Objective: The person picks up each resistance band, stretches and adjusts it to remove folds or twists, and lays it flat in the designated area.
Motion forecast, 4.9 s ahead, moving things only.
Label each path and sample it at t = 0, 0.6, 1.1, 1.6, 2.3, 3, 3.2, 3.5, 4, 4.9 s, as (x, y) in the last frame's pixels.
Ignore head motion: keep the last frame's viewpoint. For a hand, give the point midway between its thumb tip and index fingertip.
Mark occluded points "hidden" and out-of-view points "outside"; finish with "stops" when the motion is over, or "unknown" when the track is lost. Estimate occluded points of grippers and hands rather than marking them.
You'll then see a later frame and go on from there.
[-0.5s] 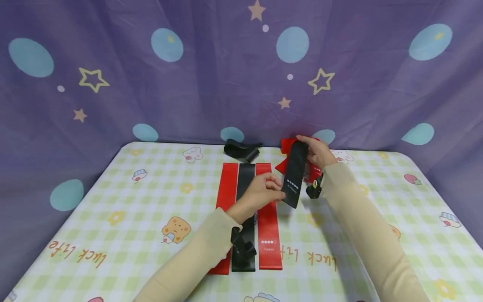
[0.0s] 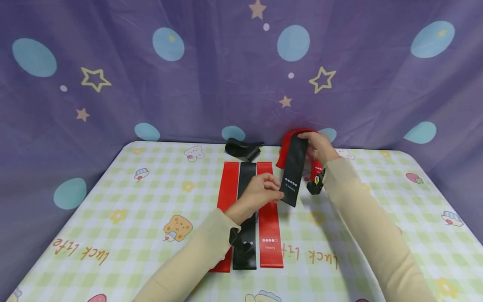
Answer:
black resistance band: (294, 164) (293, 163) (302, 172) (316, 175) (321, 182) (305, 194) (300, 196) (294, 201) (290, 205) (290, 211)
red resistance band: (285, 149) (283, 139) (288, 151) stops
red resistance band: (304, 132) (303, 125) (315, 140) stops
left hand: (276, 189) (275, 189) (280, 196) (290, 200) (294, 209) (291, 233) (290, 237) (285, 242) (281, 249) (291, 259)
right hand: (296, 135) (293, 131) (307, 142) (323, 144) (333, 142) (306, 144) (300, 145) (294, 149) (285, 153) (281, 162)

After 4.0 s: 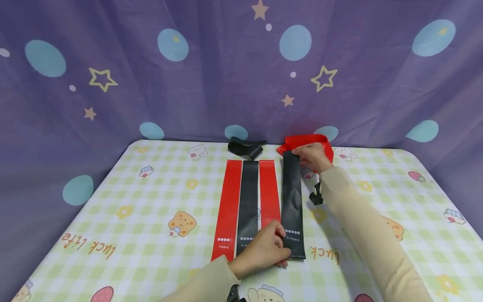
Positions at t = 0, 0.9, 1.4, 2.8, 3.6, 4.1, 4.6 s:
red resistance band: (287, 147) (287, 147) (287, 147) (303, 149) (297, 144) (309, 147) (309, 147)
left hand: (284, 244) (293, 254) (291, 255) (269, 201) (245, 158) (247, 156) (249, 154)
right hand: (288, 151) (284, 161) (283, 160) (313, 148) (300, 151) (279, 149) (261, 149)

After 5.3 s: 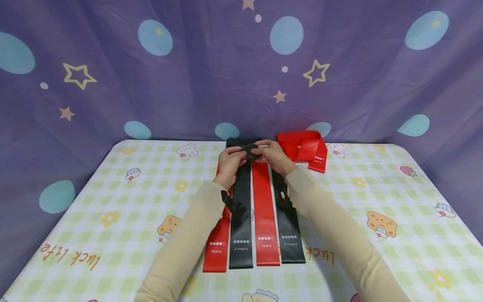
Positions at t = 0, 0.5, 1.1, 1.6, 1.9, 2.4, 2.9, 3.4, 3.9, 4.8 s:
black resistance band: (243, 148) (243, 153) (245, 159) (249, 162) (251, 166) (253, 167) (257, 161) (259, 158) (267, 158) (281, 154)
left hand: (239, 150) (235, 154) (240, 156) (239, 153) (239, 155) (241, 156) (239, 166) (245, 169) (248, 176) (244, 189)
right hand: (248, 147) (250, 157) (248, 169) (252, 177) (254, 185) (257, 188) (264, 164) (274, 133) (282, 127) (306, 116)

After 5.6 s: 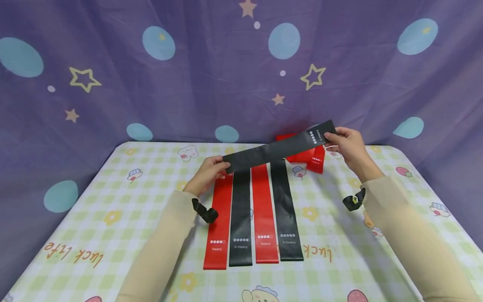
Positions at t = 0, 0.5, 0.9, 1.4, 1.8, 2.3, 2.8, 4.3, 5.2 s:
black resistance band: (278, 150) (274, 158) (277, 172) (280, 187) (288, 197) (293, 208) (300, 213) (308, 211) (307, 211)
left hand: (225, 164) (216, 151) (222, 145) (239, 141) (255, 147) (270, 156) (278, 162) (283, 163) (286, 165)
right hand: (320, 134) (315, 159) (314, 190) (311, 225) (316, 246) (316, 266) (320, 269) (320, 244) (319, 177)

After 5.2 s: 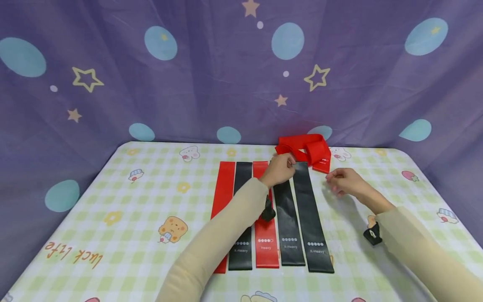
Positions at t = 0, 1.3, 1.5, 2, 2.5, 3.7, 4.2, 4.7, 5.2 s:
red resistance band: (311, 151) (311, 142) (313, 137) (304, 145) (301, 164) (305, 171) (298, 172) (292, 170) (290, 176)
left hand: (289, 167) (288, 173) (289, 173) (291, 164) (291, 166) (295, 157) (278, 140) (263, 133) (243, 136)
right hand: (322, 180) (315, 133) (315, 127) (307, 138) (304, 167) (301, 184) (301, 189) (302, 191) (310, 197)

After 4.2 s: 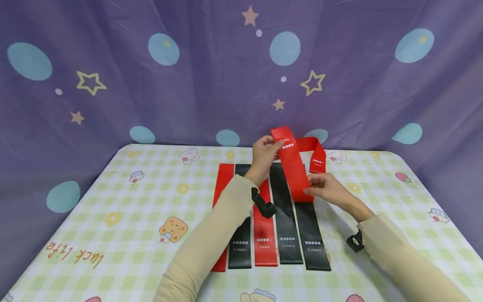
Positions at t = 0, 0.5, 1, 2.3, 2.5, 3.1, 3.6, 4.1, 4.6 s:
red resistance band: (295, 172) (290, 170) (288, 176) (293, 185) (294, 189) (291, 195) (305, 195) (317, 206) (323, 209)
left hand: (276, 142) (262, 136) (242, 138) (239, 176) (244, 181) (247, 197) (279, 221) (316, 246) (327, 247)
right hand: (298, 189) (299, 192) (307, 197) (331, 180) (331, 182) (319, 178) (317, 168) (311, 162) (309, 160)

